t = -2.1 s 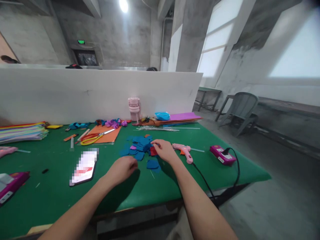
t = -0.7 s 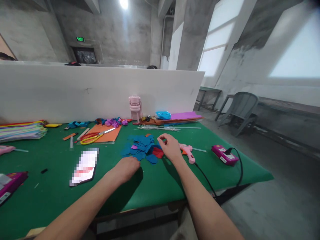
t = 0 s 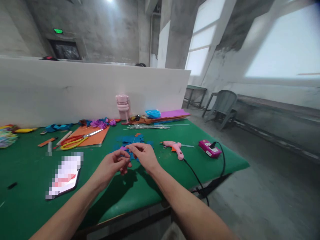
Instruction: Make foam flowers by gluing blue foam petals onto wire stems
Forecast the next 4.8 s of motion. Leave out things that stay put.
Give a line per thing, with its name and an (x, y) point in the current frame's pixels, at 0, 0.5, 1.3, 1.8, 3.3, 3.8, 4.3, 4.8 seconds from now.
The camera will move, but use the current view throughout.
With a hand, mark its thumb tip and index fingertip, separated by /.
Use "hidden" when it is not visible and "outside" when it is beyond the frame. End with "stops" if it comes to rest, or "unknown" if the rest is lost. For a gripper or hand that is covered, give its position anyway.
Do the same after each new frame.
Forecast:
blue foam petal: hidden hidden hidden hidden hidden hidden (127, 154) (126, 167)
left hand: (132, 160)/(131, 159) (136, 163)/(135, 161) (112, 161)/(112, 164) (130, 158)/(134, 153) (114, 141)/(118, 139) (115, 146)/(115, 147) (129, 152)/(125, 153) (130, 167)/(127, 167)
right hand: (130, 146)/(126, 148) (162, 140)/(165, 145) (147, 147)/(147, 146) (146, 167)/(142, 156) (156, 142)/(151, 140) (153, 144)/(149, 143) (132, 153)/(133, 152) (129, 168)/(134, 167)

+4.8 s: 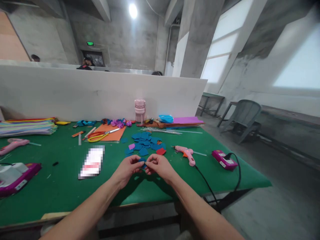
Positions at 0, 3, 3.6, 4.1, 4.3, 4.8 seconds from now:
pink hot glue gun: (186, 153) (151, 165) stops
blue foam petal: (142, 162) (139, 173) stops
left hand: (146, 162)/(143, 162) (136, 170)/(137, 171) stops
right hand: (145, 162)/(149, 163) (151, 173)/(150, 171) (149, 172)/(156, 176) (149, 173)/(154, 176) (149, 173)/(154, 175) (150, 173)/(157, 177)

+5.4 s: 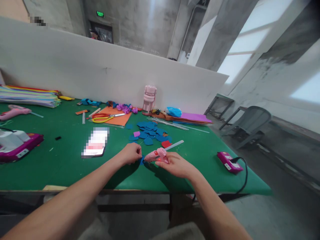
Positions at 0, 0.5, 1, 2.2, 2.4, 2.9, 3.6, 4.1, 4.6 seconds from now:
right hand: (156, 163)/(163, 167) (157, 162)/(162, 167) (158, 162)/(155, 160) (159, 162)/(158, 165) (158, 162)/(158, 164) (159, 161)/(162, 166) (158, 163)/(162, 168) (159, 162)/(160, 162) (159, 160)/(162, 165)

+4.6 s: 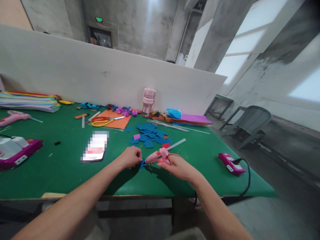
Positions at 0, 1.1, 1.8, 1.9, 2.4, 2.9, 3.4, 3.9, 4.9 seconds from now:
pink hot glue gun: (159, 155) (166, 152) (194, 147) (194, 147) (190, 145) (196, 149) stops
left hand: (141, 160)/(141, 161) (142, 160)/(141, 161) (143, 159)/(140, 160) (142, 159)/(140, 160) (142, 159)/(140, 160) (145, 158)/(142, 160) (148, 156)/(146, 156) stops
right hand: (159, 164)/(163, 169) (167, 160)/(167, 158) (193, 146)/(199, 155) (194, 145)/(198, 155) (192, 142)/(194, 150) (149, 161)/(152, 169) (173, 152)/(175, 155) (204, 165)/(205, 162) (245, 175)/(246, 182)

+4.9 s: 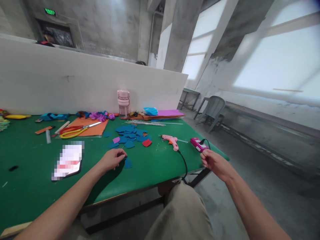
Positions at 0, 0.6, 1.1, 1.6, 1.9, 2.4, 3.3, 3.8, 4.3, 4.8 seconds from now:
short thin wire stem: hidden hidden hidden hidden hidden hidden (129, 144) (132, 146) (138, 141) (142, 136)
left hand: (127, 156)/(127, 158) (127, 156)/(127, 158) (127, 156)/(127, 158) (119, 147)/(121, 148) (121, 150)/(121, 150) (120, 150)/(121, 151) (121, 152)/(122, 154) (133, 151)/(131, 152) (137, 150)/(132, 152) (139, 151)/(133, 153)

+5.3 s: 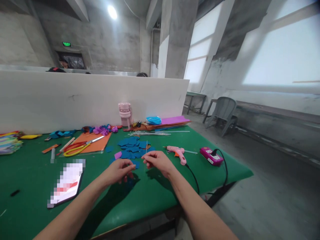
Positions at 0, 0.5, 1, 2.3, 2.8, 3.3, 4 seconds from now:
yellow and red scissors: (82, 145) (82, 145) (82, 145) (83, 147) (87, 150) (117, 177) (125, 183)
long thin wire stem: hidden hidden hidden (146, 150) (150, 162) (146, 150) (142, 166)
left hand: (138, 164)/(134, 170) (149, 138)/(149, 138) (153, 137)/(152, 134) (83, 149)/(81, 147) (99, 157)/(95, 158) (112, 188)/(114, 186) (120, 195)/(121, 193)
right hand: (143, 159)/(142, 161) (162, 167)/(161, 161) (146, 164)/(146, 164) (146, 154)/(144, 156) (148, 154)/(147, 156) (148, 155)/(146, 157) (136, 169)/(137, 168)

